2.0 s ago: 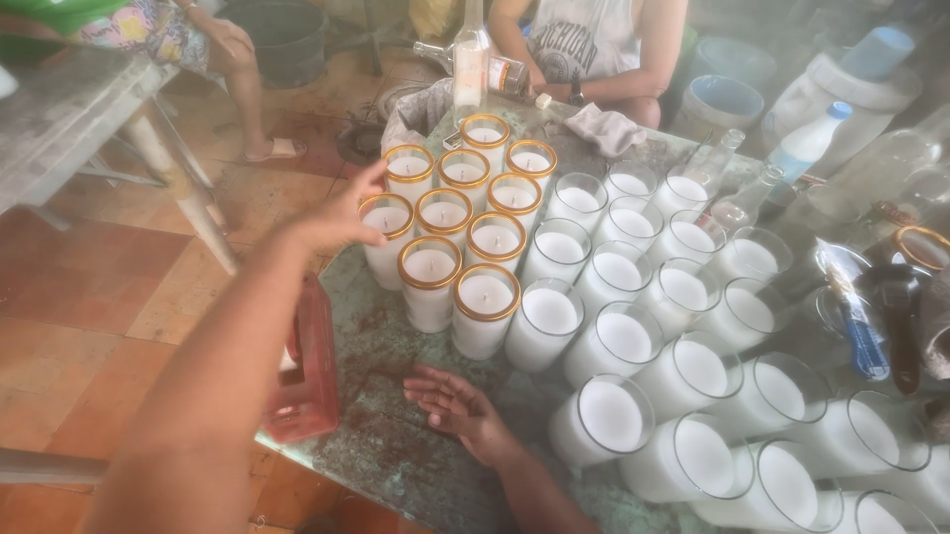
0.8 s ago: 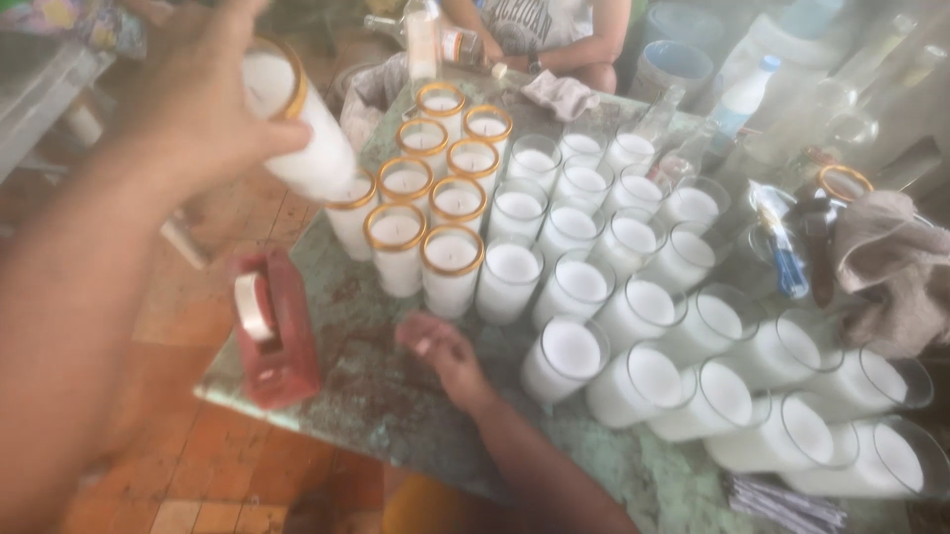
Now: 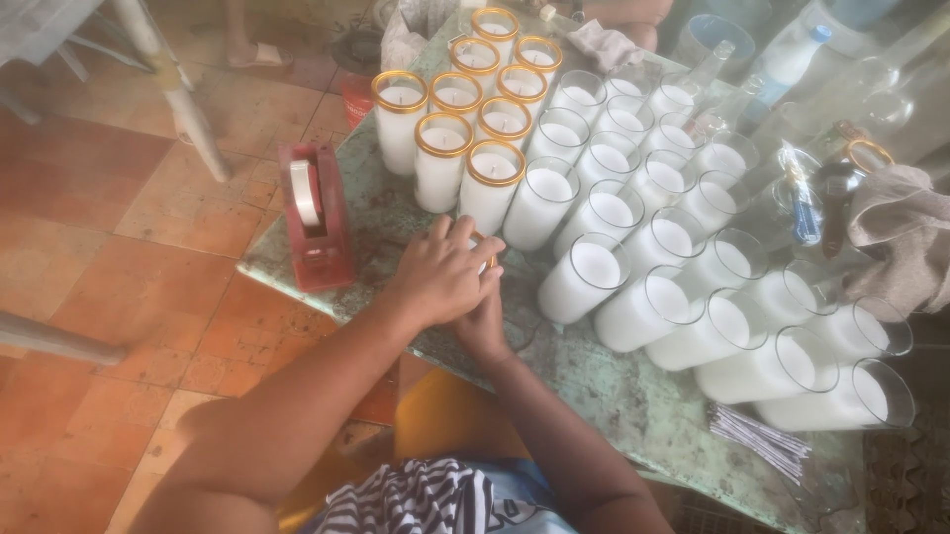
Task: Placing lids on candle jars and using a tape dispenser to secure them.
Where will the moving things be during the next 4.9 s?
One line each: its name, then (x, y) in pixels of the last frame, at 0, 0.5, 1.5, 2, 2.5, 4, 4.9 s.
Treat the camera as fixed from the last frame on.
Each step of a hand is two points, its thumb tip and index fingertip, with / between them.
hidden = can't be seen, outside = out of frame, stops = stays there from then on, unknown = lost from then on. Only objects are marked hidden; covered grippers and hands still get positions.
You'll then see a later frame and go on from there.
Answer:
white candle jar with gold rim lid: (478, 270) (455, 277) (455, 277) (455, 277) (453, 276) (456, 277) (461, 271)
left hand: (497, 273)/(495, 250) (292, 201)/(286, 201) (322, 281)/(324, 291) (344, 280)/(348, 287) (426, 321)/(417, 318) (441, 293)/(421, 288) (446, 291)/(425, 214)
right hand: (432, 300)/(490, 242) (357, 312)/(365, 266) (337, 268)/(343, 254) (354, 306)/(352, 276) (455, 318)/(460, 256) (452, 297)/(430, 268) (448, 312)/(472, 244)

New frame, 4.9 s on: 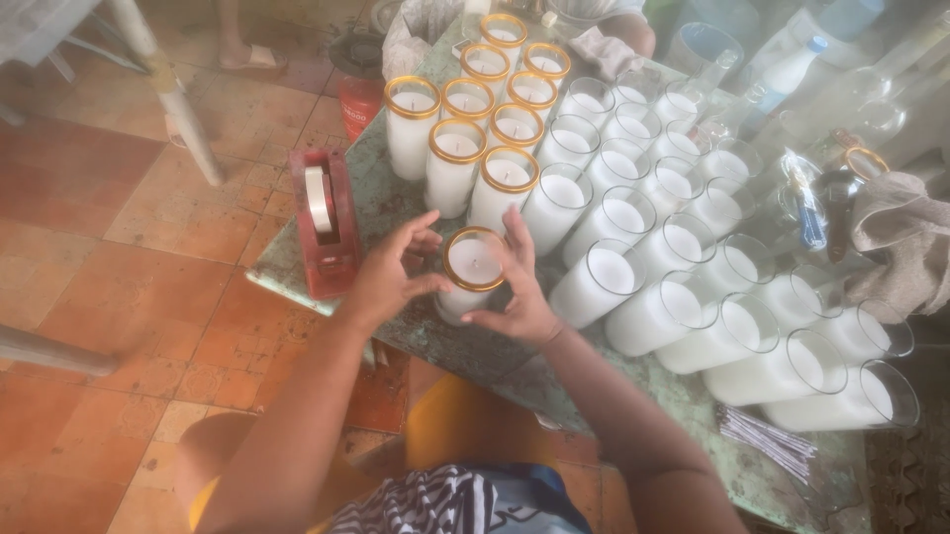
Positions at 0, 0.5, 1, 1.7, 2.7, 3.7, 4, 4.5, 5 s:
white candle jar with gold rim lid: (471, 276) (471, 279) (473, 285) (458, 294) (463, 279) stops
left hand: (459, 296)/(436, 219) (497, 308)/(426, 216) (450, 291)/(429, 215) (449, 209)/(495, 210) (325, 226)/(314, 232) (339, 281)/(344, 287) (351, 286)/(355, 294) (413, 315)/(405, 321) (446, 302)/(431, 310)
right hand: (461, 317)/(485, 250) (447, 319)/(501, 230) (452, 325)/(487, 226) (439, 333)/(492, 245) (355, 275)/(361, 260) (361, 289)/(363, 267) (397, 374)/(393, 347) (458, 322)/(438, 266) (453, 338)/(441, 267)

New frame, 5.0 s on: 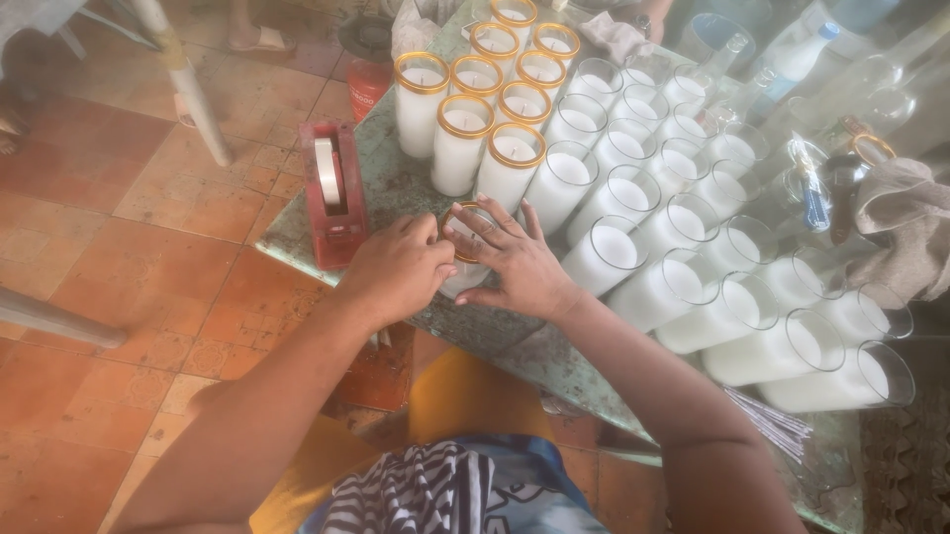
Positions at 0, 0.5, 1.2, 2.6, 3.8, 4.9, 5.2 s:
left hand: (450, 267)/(434, 275) (448, 261)/(436, 262) (460, 266)/(434, 256) (453, 250)/(421, 230) (483, 278)/(423, 181) (453, 280)/(428, 205) (489, 276)/(405, 206)
right hand: (455, 303)/(446, 233) (465, 273)/(446, 234) (455, 280)/(446, 238) (463, 288)/(450, 247) (452, 286)/(496, 198) (497, 269)/(489, 204) (491, 266)/(488, 207)

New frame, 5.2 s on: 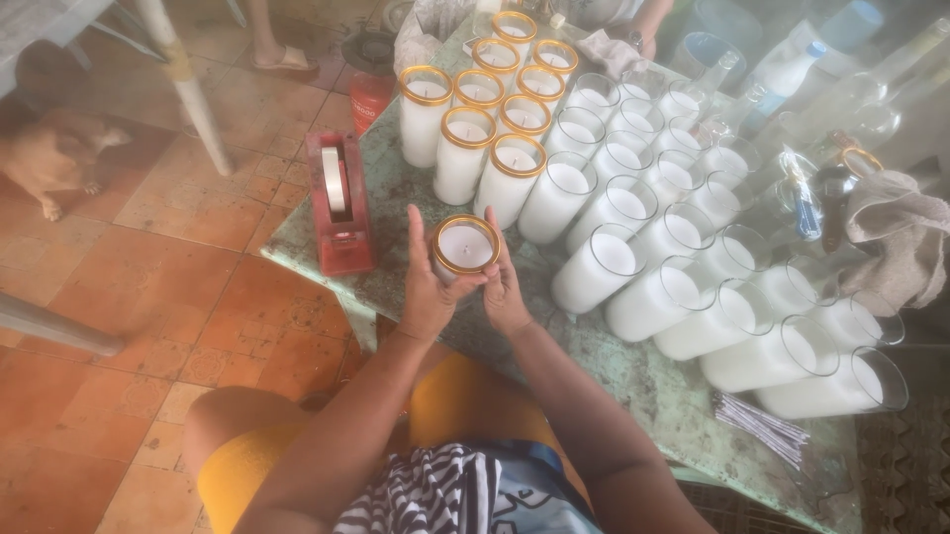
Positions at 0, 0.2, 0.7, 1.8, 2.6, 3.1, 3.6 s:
white candle jar with gold rim lid: (463, 258) (465, 258) (461, 263) (465, 262) (413, 150) stops
red tape dispenser: (340, 202) (340, 202) (340, 202) (340, 202) (340, 202) (340, 202) (355, 221)
left hand: (493, 274)/(411, 207) (498, 291)/(421, 207) (446, 258)/(442, 216) (489, 293)/(443, 213) (442, 168)/(380, 135) (411, 225)/(331, 197) (365, 256)/(322, 247)
right hand: (495, 264)/(491, 208) (516, 257)/(486, 210) (492, 268)/(492, 211) (437, 292)/(479, 239) (449, 294)/(489, 244) (445, 296)/(483, 241) (469, 356)/(479, 307)

